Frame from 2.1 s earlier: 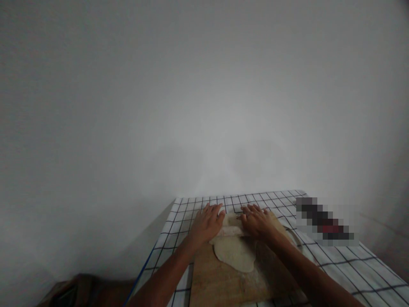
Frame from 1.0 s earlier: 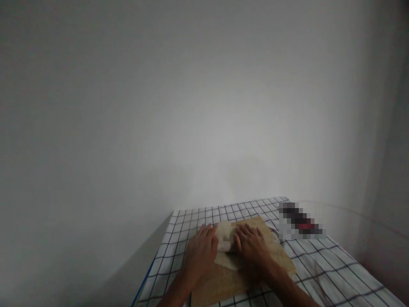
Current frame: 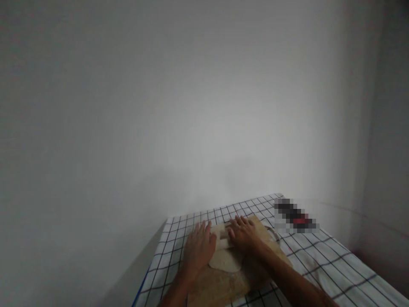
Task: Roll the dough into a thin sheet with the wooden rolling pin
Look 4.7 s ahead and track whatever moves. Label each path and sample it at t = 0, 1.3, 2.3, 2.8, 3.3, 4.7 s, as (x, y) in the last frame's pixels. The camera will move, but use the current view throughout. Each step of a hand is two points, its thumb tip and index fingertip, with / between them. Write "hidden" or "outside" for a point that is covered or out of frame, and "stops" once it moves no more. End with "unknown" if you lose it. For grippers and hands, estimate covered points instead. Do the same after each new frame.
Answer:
wooden rolling pin: (222, 244) (234, 216) (233, 267) (226, 276) (232, 263) (236, 251)
left hand: (213, 235)/(213, 225) (202, 234)/(208, 233) (221, 237)/(221, 233) (219, 249)/(221, 233) (218, 246)/(220, 233) (218, 241)/(219, 228)
right hand: (230, 229)/(231, 221) (246, 221)/(242, 223) (251, 267)/(240, 254) unknown

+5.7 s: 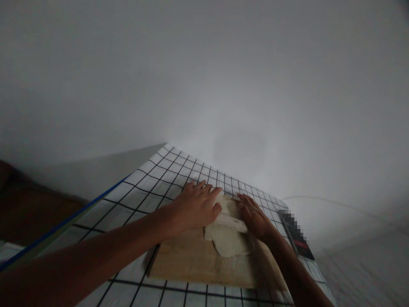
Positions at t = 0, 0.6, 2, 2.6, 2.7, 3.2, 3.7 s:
wooden rolling pin: (228, 222) (225, 225) (225, 216) (224, 217) (223, 219) (222, 227) (222, 253)
left hand: (218, 204)/(222, 190) (219, 203)/(224, 192) (216, 201)/(219, 192) (217, 204)/(221, 193) (218, 206)/(222, 194) (222, 218)/(224, 201) (212, 269)/(228, 241)
right hand: (243, 207)/(237, 198) (246, 230)/(241, 213) (231, 196)/(225, 192) (230, 205)/(224, 199) (231, 207)/(226, 200) (236, 220)/(230, 212) (231, 265)/(233, 237)

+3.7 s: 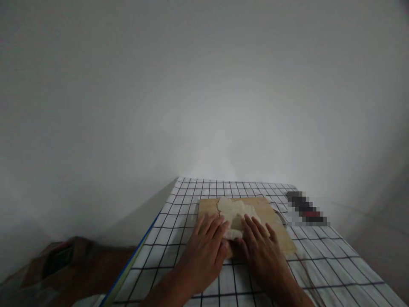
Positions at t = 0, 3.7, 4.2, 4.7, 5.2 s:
wooden rolling pin: (233, 235) hidden hidden (289, 221) (252, 213)
sheet of dough: (235, 217) (248, 229) (244, 230) (226, 218) (233, 220)
left hand: (226, 244)/(233, 225) (255, 213)/(257, 205) (259, 211)/(248, 209) (222, 196)/(219, 198) (244, 198)/(245, 200)

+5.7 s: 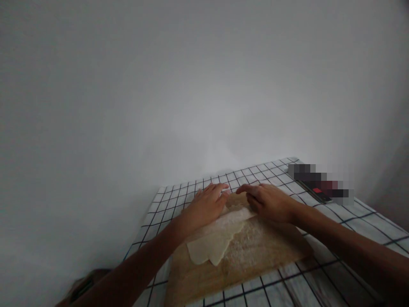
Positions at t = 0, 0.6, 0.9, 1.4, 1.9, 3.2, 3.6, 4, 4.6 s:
wooden rolling pin: (236, 217) (223, 227) (224, 228) (224, 229) (230, 232) (225, 228) (231, 234) (229, 230) (232, 240)
left hand: (229, 192)/(232, 188) (214, 210)/(216, 199) (215, 214)/(218, 204) (216, 214)/(219, 202) (221, 226)/(222, 208) (218, 210)/(216, 196) (224, 223)/(221, 204) (223, 218)/(219, 201) (224, 228)/(227, 209)
right hand: (249, 196)/(238, 192) (238, 205)/(226, 199) (236, 209)/(219, 201) (233, 208)/(223, 197) (239, 217)/(229, 203) (234, 202)/(229, 196) (242, 215)/(233, 203) (239, 211)/(233, 203) (246, 228)/(240, 213)

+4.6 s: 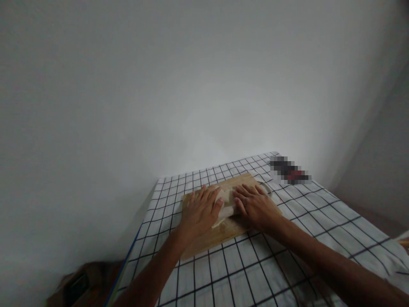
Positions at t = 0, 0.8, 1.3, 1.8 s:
wooden rolling pin: (226, 211) (232, 226) (230, 221) (230, 232)
left hand: (220, 203)/(222, 191) (221, 217)/(225, 199) (222, 211)/(223, 194) (214, 222)/(219, 203)
right hand: (236, 202)/(232, 194) (245, 228)/(236, 211) (241, 213)/(236, 200) (243, 239)/(239, 225)

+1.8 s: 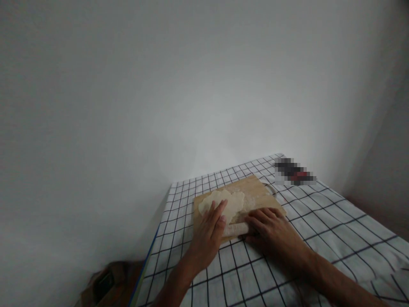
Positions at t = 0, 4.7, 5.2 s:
wooden rolling pin: (236, 229) (240, 225) (231, 237)
left hand: (221, 220)/(225, 204) (236, 196)/(242, 186) (218, 214)/(221, 196)

